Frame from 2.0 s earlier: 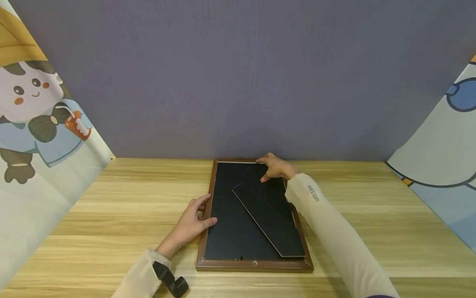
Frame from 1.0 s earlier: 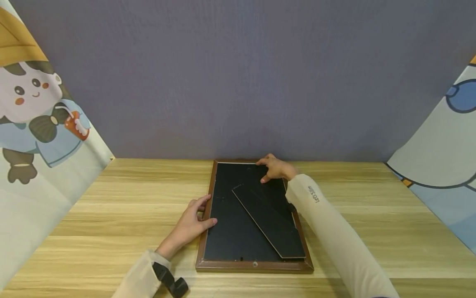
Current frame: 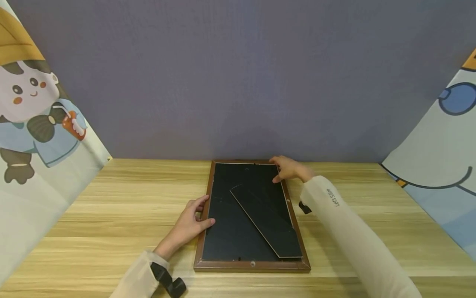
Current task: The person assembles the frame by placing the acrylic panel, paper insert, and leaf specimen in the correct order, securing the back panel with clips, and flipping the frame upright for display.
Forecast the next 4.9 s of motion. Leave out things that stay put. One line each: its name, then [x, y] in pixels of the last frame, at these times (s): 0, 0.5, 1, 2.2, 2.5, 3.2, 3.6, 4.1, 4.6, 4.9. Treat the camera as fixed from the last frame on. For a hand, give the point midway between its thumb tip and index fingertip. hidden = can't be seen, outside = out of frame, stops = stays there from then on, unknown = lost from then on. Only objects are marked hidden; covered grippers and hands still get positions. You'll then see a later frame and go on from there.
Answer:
left hand: [213, 209] [215, 205] [212, 203] [218, 179] [217, 180] [218, 180] [219, 180] [218, 179] [214, 186] [213, 190]
right hand: [273, 172] [282, 175] [285, 185] [286, 189] stops

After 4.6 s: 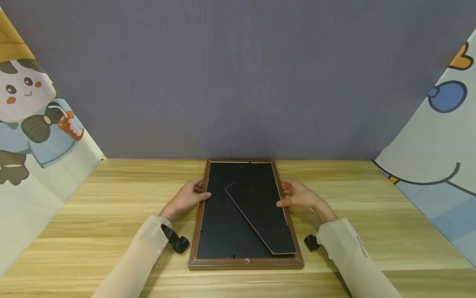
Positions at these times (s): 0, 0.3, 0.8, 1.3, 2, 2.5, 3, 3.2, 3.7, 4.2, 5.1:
left hand: [207, 187] [206, 191] [206, 196] stops
right hand: [281, 192] [281, 195] [287, 204] [289, 214] [288, 214] [288, 215] [289, 215] [289, 215] [290, 212] [289, 212] [262, 226]

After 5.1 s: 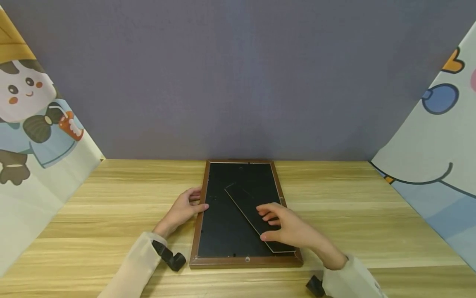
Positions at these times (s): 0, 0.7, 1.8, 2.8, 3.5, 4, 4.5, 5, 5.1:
right hand: [261, 224] [234, 240] [229, 244] [230, 245] [256, 210] [276, 193] [283, 194] stops

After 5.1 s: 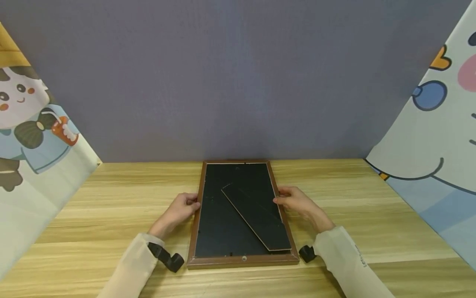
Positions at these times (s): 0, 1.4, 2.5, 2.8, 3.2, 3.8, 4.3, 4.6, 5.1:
brown wooden picture frame: [239, 209] [240, 186] [241, 156] [243, 150] [246, 142] stops
left hand: [202, 201] [196, 183] [194, 163] [196, 159] [197, 152] [198, 153] [200, 151] stops
right hand: [279, 195] [285, 173] [289, 151] [291, 148] [294, 146] [290, 146] [289, 146] [289, 149] [269, 170]

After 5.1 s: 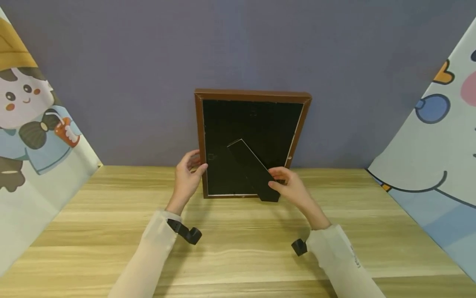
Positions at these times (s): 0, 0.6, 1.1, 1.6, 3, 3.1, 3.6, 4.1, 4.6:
brown wooden picture frame: [248, 149] [250, 153] [251, 158] [251, 161] [253, 167] [252, 167] [252, 167] [250, 164] [249, 161]
left hand: [204, 158] [205, 162] [204, 168] [205, 175] [206, 181] stops
right hand: [271, 178] [269, 193] [269, 207] [266, 217] [263, 232] [262, 234] [253, 250] [263, 247] [273, 242]

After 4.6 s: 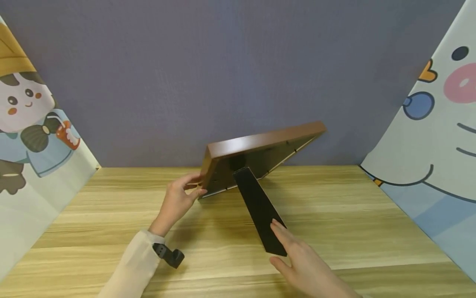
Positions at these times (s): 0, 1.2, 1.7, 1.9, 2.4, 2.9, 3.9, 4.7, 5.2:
brown wooden picture frame: [248, 161] [242, 156] [241, 156] [241, 157] [240, 160] [239, 161] [241, 162] [249, 170] [253, 175]
left hand: [207, 184] [210, 191] [211, 192] [214, 196] [217, 204] [216, 204] [220, 211] [248, 226] [261, 232]
right hand: [271, 242] [283, 228] [282, 220] [282, 217] [279, 212] [271, 202] [249, 190] [274, 188] [288, 189]

